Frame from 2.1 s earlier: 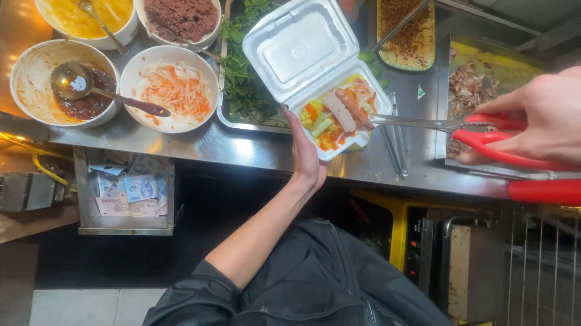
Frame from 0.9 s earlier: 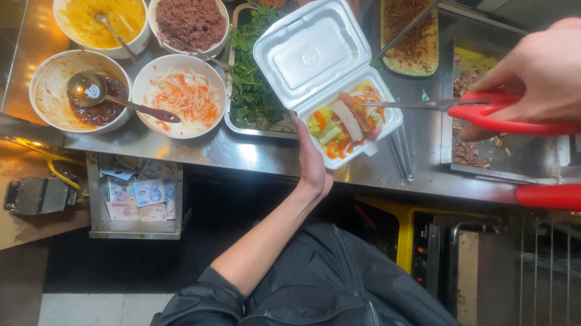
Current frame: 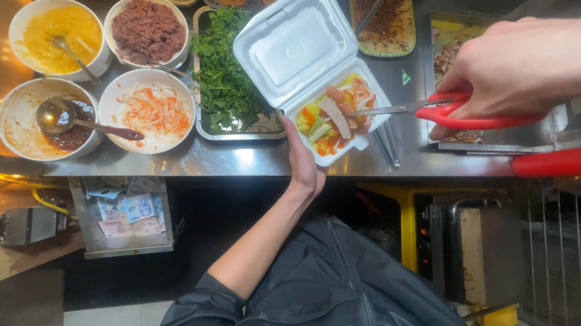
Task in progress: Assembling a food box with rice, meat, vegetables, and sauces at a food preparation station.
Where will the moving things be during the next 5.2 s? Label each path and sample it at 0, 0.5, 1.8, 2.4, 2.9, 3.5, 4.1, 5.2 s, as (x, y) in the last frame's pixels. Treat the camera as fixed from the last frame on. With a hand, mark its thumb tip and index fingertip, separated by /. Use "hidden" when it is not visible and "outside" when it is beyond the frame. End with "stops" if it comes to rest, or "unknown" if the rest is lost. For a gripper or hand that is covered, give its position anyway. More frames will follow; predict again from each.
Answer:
white foam clamshell box: (310, 80) (304, 75) outside outside outside outside outside outside
red-handled scissors: (427, 108) (441, 129) hidden hidden hidden (395, 128) stops
metal tongs: (387, 140) (387, 140) outside outside outside outside (141, 40) outside
clump of pale shredded meat: hidden hidden hidden hidden outside (33, 35) (18, 40) (24, 39)
left hand: (282, 118)/(314, 95) (267, 111)/(296, 92) outside outside outside outside/(33, 33) outside/(46, 46) outside/(29, 32)
right hand: (427, 143)/(455, 118) (430, 140)/(446, 130) outside outside outside (172, 16)/outside (172, 61)/(144, 19) outside

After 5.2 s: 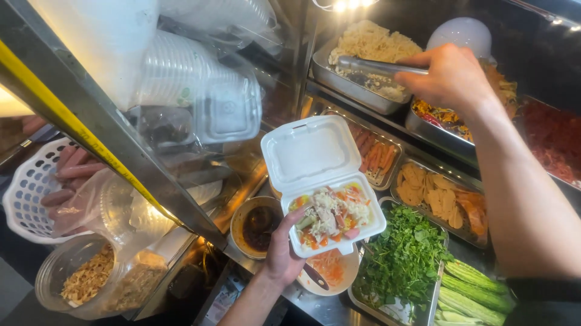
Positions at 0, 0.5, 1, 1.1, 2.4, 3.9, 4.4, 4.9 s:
white foam clamshell box: (321, 185) (324, 178) (355, 205) (360, 209) outside hidden hidden hidden
metal tongs: (381, 66) (449, 189) (457, 293) (464, 294) outside hidden hidden hidden
clump of pale shredded meat: hidden (363, 162) (365, 233) (371, 236) outside hidden hidden hidden
left hand: (305, 211)/(319, 198) (317, 215)/(324, 196) (356, 250)/(353, 222) (364, 259)/(359, 228) outside unknown
right hand: (399, 74)/(404, 61) (497, 218)/(487, 187) outside/(492, 293) outside/(498, 299) outside unknown

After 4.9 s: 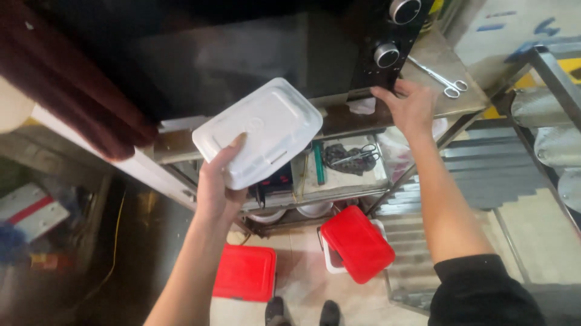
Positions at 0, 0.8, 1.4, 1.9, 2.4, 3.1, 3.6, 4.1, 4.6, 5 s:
white foam clamshell box: (259, 132) (197, 279) (150, 309) (136, 311) outside outside outside outside outside outside
white foam clamshell box: hidden (232, 23) (233, 20) (217, 153) (205, 252) outside outside outside stops
left hand: (241, 138)/(231, 131) (169, 304)/(184, 273) outside/(134, 314) outside/(117, 301) outside outside outside outside outside outside
right hand: (369, 88)/(389, 80) (295, 70)/(291, 57) outside unknown

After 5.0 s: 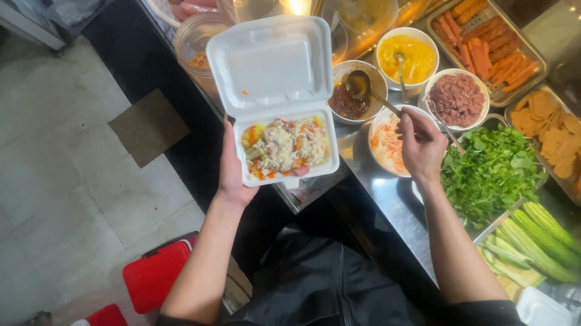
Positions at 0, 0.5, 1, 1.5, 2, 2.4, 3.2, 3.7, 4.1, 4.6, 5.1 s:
white foam clamshell box: (276, 104) (285, 120) (301, 121) (316, 139) (296, 139) (312, 140) (239, 161) (132, 110) (142, 95) (122, 84) (89, 70)
metal sauce ladle with brown handle: (385, 103) (391, 99) (450, 140) (440, 175) (460, 204) (448, 199) (383, 104) (355, 100) stops
clump of pale shredded meat: (283, 145) (296, 157) (331, 153) (356, 173) (336, 162) (352, 166) (274, 176) (169, 136) (168, 125) (151, 116) hidden
pinch of fried shallots: hidden hidden hidden hidden hidden hidden hidden hidden hidden (221, 54) (94, 94)
left hand: (225, 117)/(265, 109) (239, 138)/(274, 123) (278, 163)/(296, 137) (293, 185)/(309, 152) (277, 188)/(293, 145) (288, 193)/(300, 150) (203, 217)/(233, 167) (97, 156)/(138, 123) (101, 130)/(150, 107) (79, 117)/(127, 95) (45, 109)/(101, 81)
right hand: (403, 116)/(405, 108) (433, 112)/(427, 109) (515, 157)/(503, 148) (521, 215)/(505, 197) (538, 271)/(521, 251) (516, 263)/(510, 253) (414, 126)/(411, 120) (330, 77)/(325, 72) (223, 48)/(224, 60) (221, 63)/(221, 62) (97, 74)/(88, 71)

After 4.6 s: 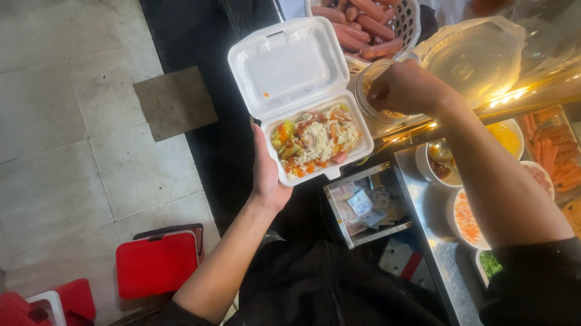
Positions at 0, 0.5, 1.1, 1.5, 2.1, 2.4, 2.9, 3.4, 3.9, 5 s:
white foam clamshell box: (300, 101) (294, 85) (419, 150) outside outside outside (565, 239) (554, 235) (578, 254) (566, 303)
metal tongs: hidden hidden outside outside outside outside (552, 316) outside outside hidden
pinch of fried shallots: (374, 93) (320, 122) (409, 207) outside outside (565, 294) (548, 269) (538, 265) hidden hidden
sprigs of green herbs: hidden hidden hidden hidden hidden hidden hidden outside outside (538, 324)
left hand: (253, 123)/(286, 108) (244, 112)/(283, 93) (390, 177)/(388, 142) outside outside (572, 276)/(564, 254) (535, 232)/(540, 233) (523, 232)/(528, 228) (538, 244)/(548, 245) outside
right hand: (372, 102)/(368, 99) (338, 106)/(328, 99) (554, 242)/(552, 225) outside outside outside outside outside outside outside/(553, 311)

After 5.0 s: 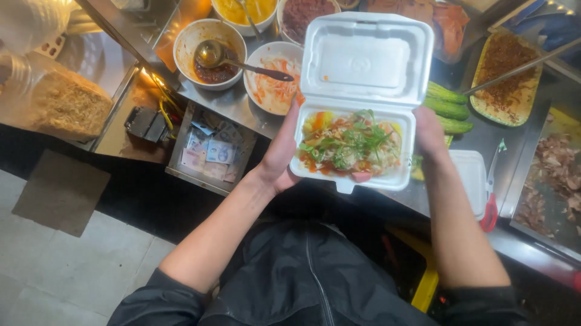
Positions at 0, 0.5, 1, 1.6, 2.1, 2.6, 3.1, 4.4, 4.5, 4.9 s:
white foam clamshell box: (360, 103) (278, 181) outside outside outside outside outside hidden hidden hidden
left hand: (299, 85)/(354, 102) (196, 158)/(253, 159) outside outside outside outside unknown
right hand: (405, 103)/(392, 109) (282, 171)/(245, 139) outside outside outside outside outside unknown

